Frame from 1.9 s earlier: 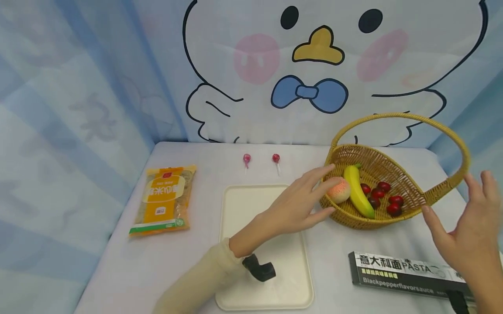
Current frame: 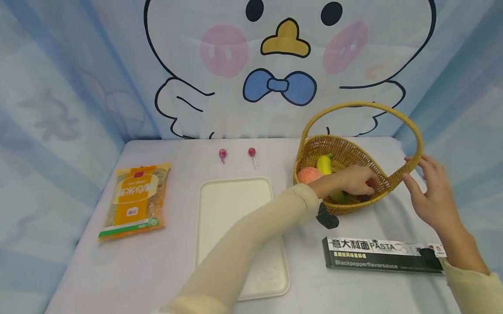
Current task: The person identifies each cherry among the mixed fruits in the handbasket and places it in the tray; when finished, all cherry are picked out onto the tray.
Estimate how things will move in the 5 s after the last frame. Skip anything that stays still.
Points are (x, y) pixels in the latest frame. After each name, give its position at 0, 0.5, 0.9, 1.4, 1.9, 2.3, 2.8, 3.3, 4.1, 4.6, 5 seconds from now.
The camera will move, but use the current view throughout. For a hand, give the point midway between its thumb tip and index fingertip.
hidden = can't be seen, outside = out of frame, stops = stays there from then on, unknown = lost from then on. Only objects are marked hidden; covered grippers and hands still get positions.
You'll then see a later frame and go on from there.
dark red cherry: hidden hidden hidden hidden hidden hidden hidden (347, 180) (311, 185) (277, 185) (259, 190)
left hand: (375, 188) (375, 187) (387, 183) (380, 189) (378, 191) (376, 186) (374, 186) (358, 186) (321, 189) (287, 188) (269, 193)

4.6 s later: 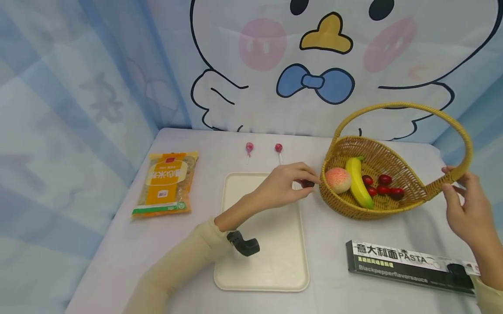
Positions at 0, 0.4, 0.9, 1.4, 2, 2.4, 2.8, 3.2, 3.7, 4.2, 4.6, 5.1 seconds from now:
dark red cherry: (307, 183) (287, 186) (273, 185) (251, 187) (246, 188) stops
left hand: (316, 187) (297, 190) (282, 188) (261, 190) (255, 190) (255, 192) (256, 190) (266, 189) (288, 185) (319, 183) (346, 183) (383, 185)

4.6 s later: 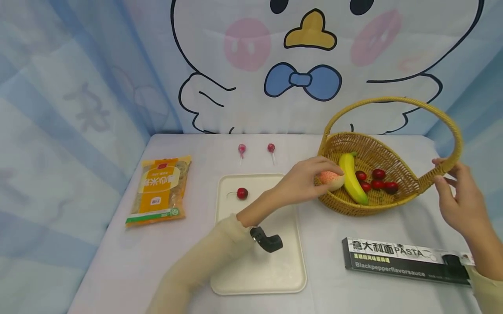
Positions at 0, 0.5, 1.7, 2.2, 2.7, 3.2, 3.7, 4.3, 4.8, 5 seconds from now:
red cherry: (377, 185) (377, 185) hidden hidden hidden hidden hidden (383, 172) (372, 171) (366, 171)
left hand: (337, 180) (375, 180) (400, 175) (405, 175) (406, 180) unknown

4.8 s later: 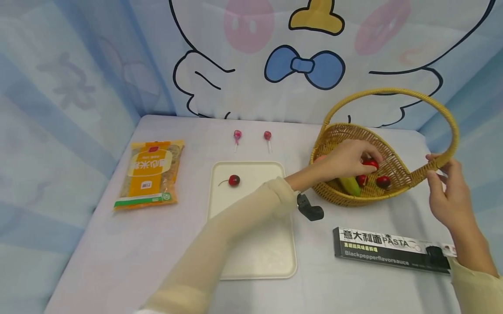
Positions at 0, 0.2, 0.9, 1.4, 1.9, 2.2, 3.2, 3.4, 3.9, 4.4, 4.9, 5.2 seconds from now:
red cherry: (370, 164) (364, 163) (341, 164) (317, 165) (293, 164) (280, 163) (255, 169) (255, 172) stops
left hand: (377, 167) (371, 165) (347, 165) (323, 166) (299, 166) (287, 165) (263, 171) (263, 173) (264, 175) (262, 165) (271, 162) (275, 158)

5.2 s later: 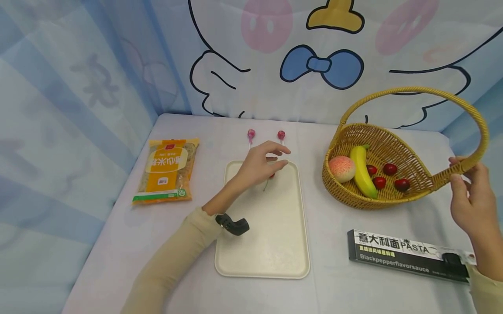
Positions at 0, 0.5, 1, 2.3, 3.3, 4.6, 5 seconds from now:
left hand: (289, 158) (298, 158) (318, 158) (401, 180) (419, 177) (405, 191) (407, 192)

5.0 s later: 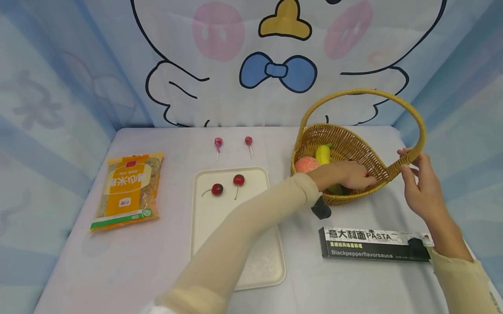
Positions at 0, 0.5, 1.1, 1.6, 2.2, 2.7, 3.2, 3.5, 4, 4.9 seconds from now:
red cherry: hidden hidden hidden (352, 190) (349, 182) (333, 174) (325, 173) (319, 172) (299, 172) (265, 169)
left hand: (366, 184) (380, 180) (374, 185) (364, 193) (355, 193) (342, 180) (332, 177) (325, 176) (305, 175) (272, 171)

